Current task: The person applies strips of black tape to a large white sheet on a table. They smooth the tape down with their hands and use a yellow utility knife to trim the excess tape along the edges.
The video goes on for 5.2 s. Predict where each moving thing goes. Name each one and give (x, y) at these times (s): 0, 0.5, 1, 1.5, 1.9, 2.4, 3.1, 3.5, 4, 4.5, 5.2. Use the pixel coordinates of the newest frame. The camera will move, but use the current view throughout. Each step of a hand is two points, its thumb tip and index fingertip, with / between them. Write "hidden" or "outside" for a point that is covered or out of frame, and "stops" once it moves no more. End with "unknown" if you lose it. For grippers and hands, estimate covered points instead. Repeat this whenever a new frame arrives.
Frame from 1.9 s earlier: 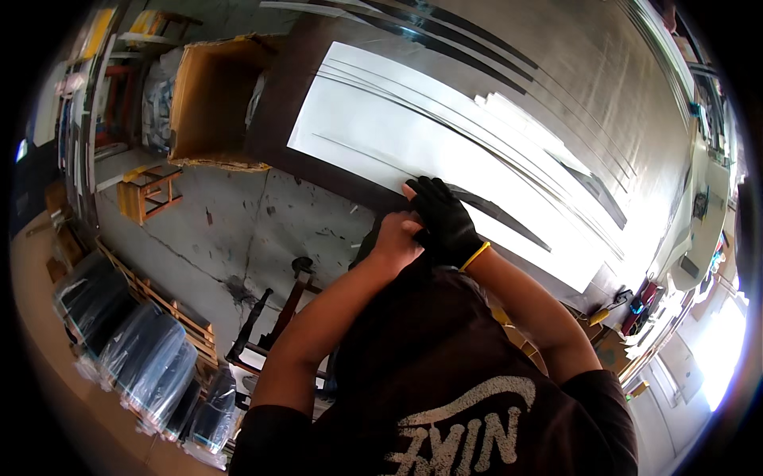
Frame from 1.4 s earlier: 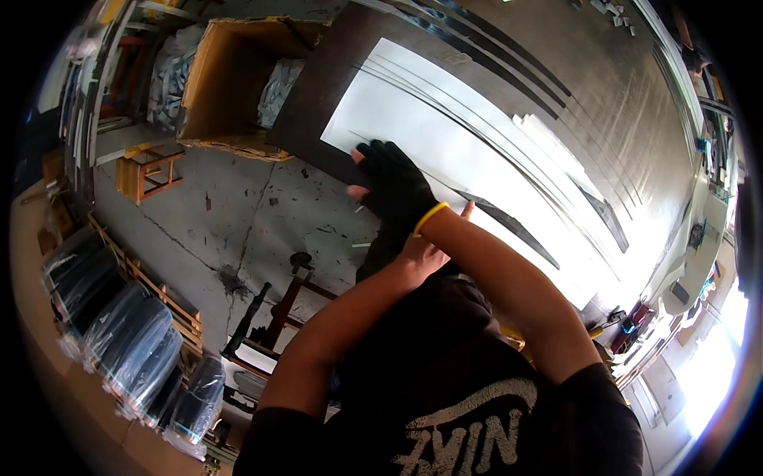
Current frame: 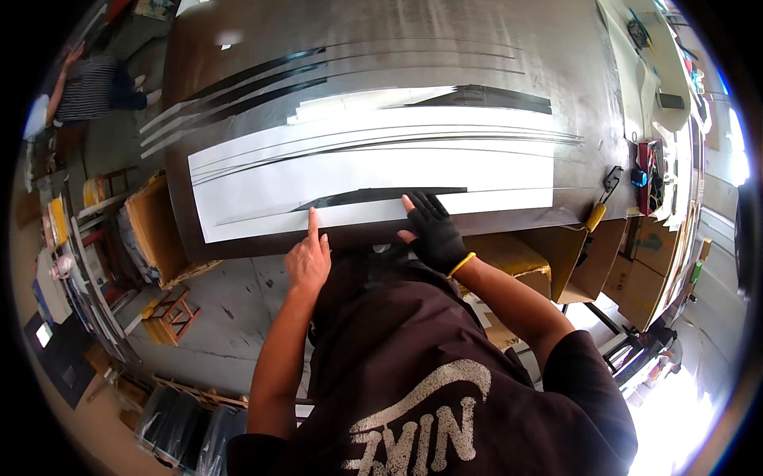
thin rod with tapered black strip: (399, 193) (393, 192) (394, 190) (383, 192) (381, 194) (372, 196) (341, 172) (320, 189) (327, 208) (314, 186) (329, 205)
left hand: (324, 237)/(308, 208) (333, 235)/(318, 206) (332, 229)/(314, 204) (322, 230)/(303, 209) (319, 227)/(297, 210) (327, 204)/(332, 206) (255, 226)/(264, 222) (253, 273)/(273, 253) (269, 277)/(276, 251) (315, 255)/(328, 238) (255, 255)/(255, 246)
right hand: (403, 232)/(407, 196) (472, 226)/(474, 193) (523, 214)/(528, 188) (523, 197)/(524, 192) (522, 196)/(526, 192) (531, 203)/(530, 203) (569, 167)/(576, 165) (585, 159)/(589, 156) (586, 157)/(591, 154) (581, 151)/(584, 150) (554, 176)/(559, 174)

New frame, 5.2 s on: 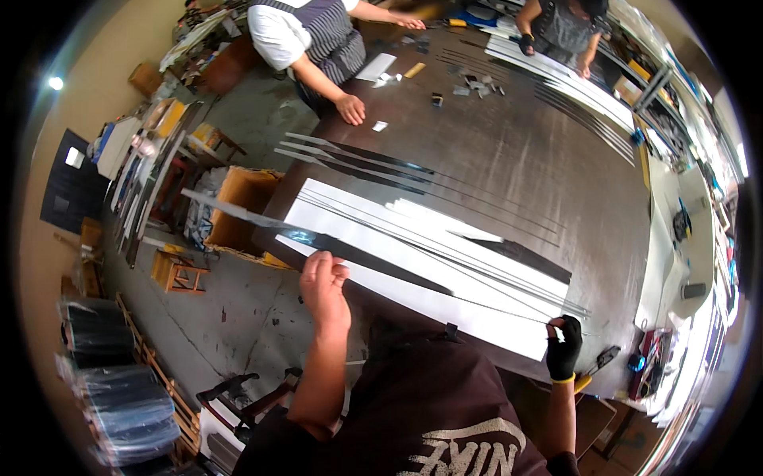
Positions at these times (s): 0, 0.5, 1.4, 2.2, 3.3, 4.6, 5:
thin rod with tapered black strip: (381, 267) (381, 266) (388, 253) (403, 233) stops
left hand: (323, 254)/(326, 251) (356, 282)/(359, 278) (347, 220)/(342, 217) (330, 197)/(327, 191) (375, 264)/(372, 260) (383, 269)/(380, 266) (379, 273)/(378, 270)
right hand: (548, 329)/(553, 327) (513, 329)/(516, 329) (501, 318)/(504, 313) (504, 250)/(507, 245) (518, 236)/(516, 231) (530, 212)/(526, 203) (525, 204)/(524, 197)

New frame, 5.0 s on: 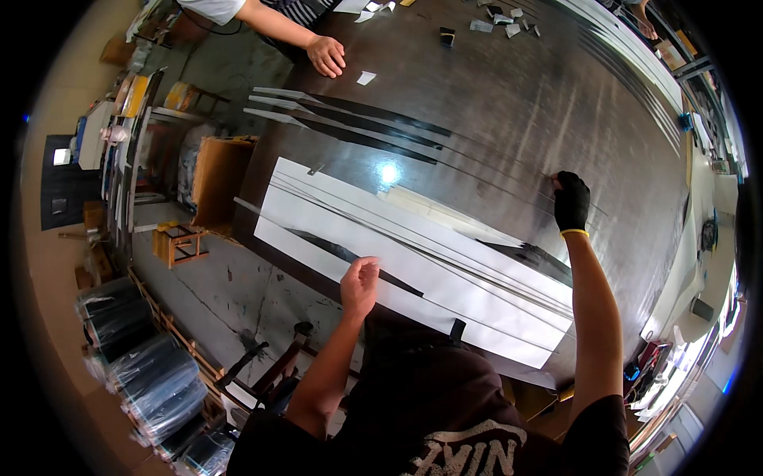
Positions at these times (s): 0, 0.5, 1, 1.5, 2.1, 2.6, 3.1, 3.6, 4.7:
thin rod with tapered black strip: (409, 154) (409, 154) (409, 154) (409, 154) (414, 139) stops
thin rod with tapered black strip: (415, 139) (415, 139) (412, 137) (416, 138) (416, 131) (422, 125) stops
left hand: (376, 266)/(375, 260) (375, 267)/(374, 262) (382, 270)/(381, 266) (390, 272)/(388, 267) (394, 274)/(391, 268) (394, 277)/(390, 270) (393, 277)/(389, 271) (392, 277)/(389, 272) (367, 279)/(362, 272)
right hand: (557, 185)/(556, 177) (547, 213)/(549, 201) (546, 212)/(548, 209) (554, 216)/(553, 212) (565, 206)/(563, 202) (566, 193)/(563, 186) (557, 182)/(556, 171) (557, 180)/(556, 172) (513, 340)/(519, 336)

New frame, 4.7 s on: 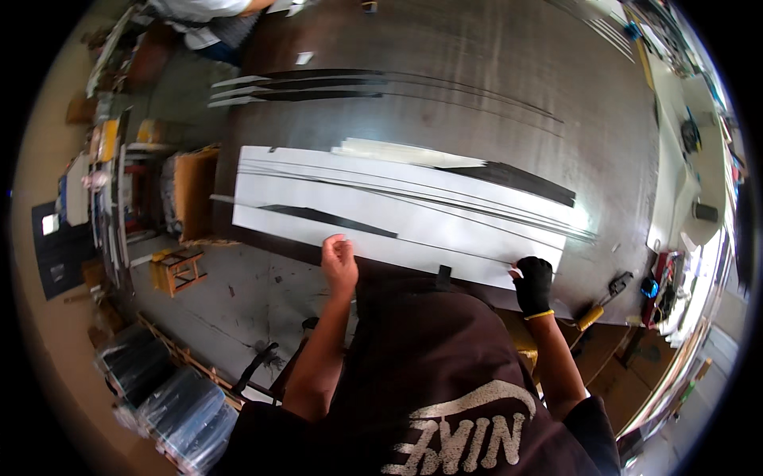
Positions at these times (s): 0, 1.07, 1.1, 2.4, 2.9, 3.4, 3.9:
thin rod with tapered black strip: (360, 226) (359, 230) (361, 230) (357, 135) (352, 118) (350, 110) (350, 110)
left hand: (346, 242)/(341, 237) (349, 241)/(343, 236) (349, 241)/(342, 236) (369, 241)/(355, 228) stops
right hand: (511, 274)/(516, 268) (497, 266)/(499, 268) (497, 266)/(499, 268) (526, 187)/(528, 186) (511, 157)/(511, 149) (497, 138)/(499, 133) (494, 135)/(497, 132)

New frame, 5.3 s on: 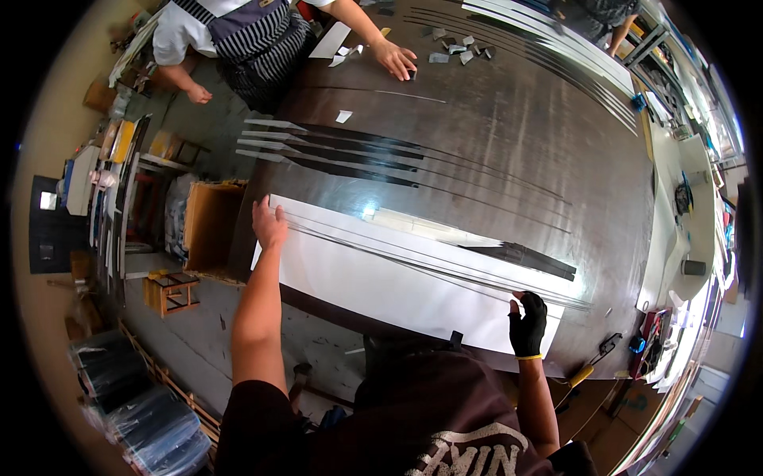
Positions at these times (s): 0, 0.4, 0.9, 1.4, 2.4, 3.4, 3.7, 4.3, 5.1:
left hand: (277, 209)/(264, 196) (299, 254)/(295, 253) (321, 275)/(308, 265) (321, 283)/(307, 271) (318, 288)/(300, 275) (308, 276)/(296, 258) (311, 272)/(297, 255) (315, 264)/(302, 248) (330, 295)/(331, 291)
right hand: (513, 304)/(516, 296) (489, 337)/(491, 333) (489, 338)/(498, 321) (490, 349)/(499, 330) (486, 355)/(498, 335) (483, 343)/(489, 322) (485, 340)/(490, 319) (490, 335)/(496, 315) (540, 313)/(543, 306)

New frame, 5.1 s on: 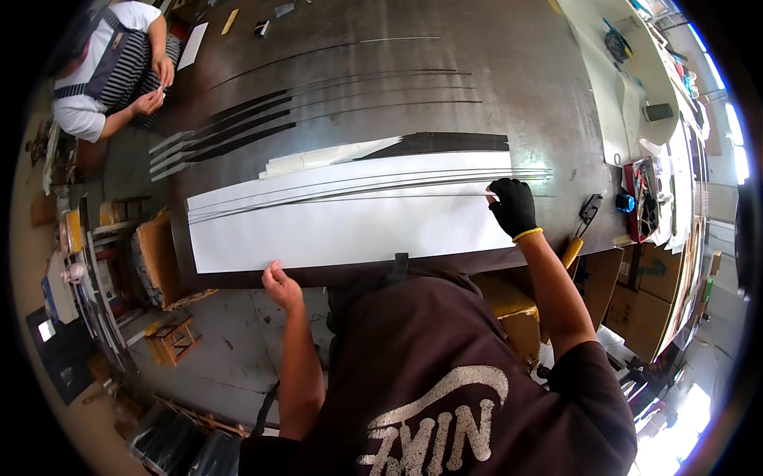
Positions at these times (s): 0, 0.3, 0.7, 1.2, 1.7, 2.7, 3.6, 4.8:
bare thin black rod: (381, 196) (358, 200) (358, 200) (363, 201) (344, 193) (337, 238) (335, 240) (370, 235)
left hand: (273, 265)/(275, 262) (281, 260)/(274, 259) (284, 260)/(274, 260) (284, 261)/(272, 262) (285, 259)/(274, 260) (288, 260)/(277, 259) (287, 261)/(276, 261) (352, 188)/(342, 159)
right hand: (490, 199)/(490, 190) (483, 191)/(482, 180) (479, 193)/(479, 183) (484, 201)/(483, 191) (517, 190)/(520, 182) (511, 223)/(510, 219) (506, 225)/(506, 219) (502, 165)/(503, 158)

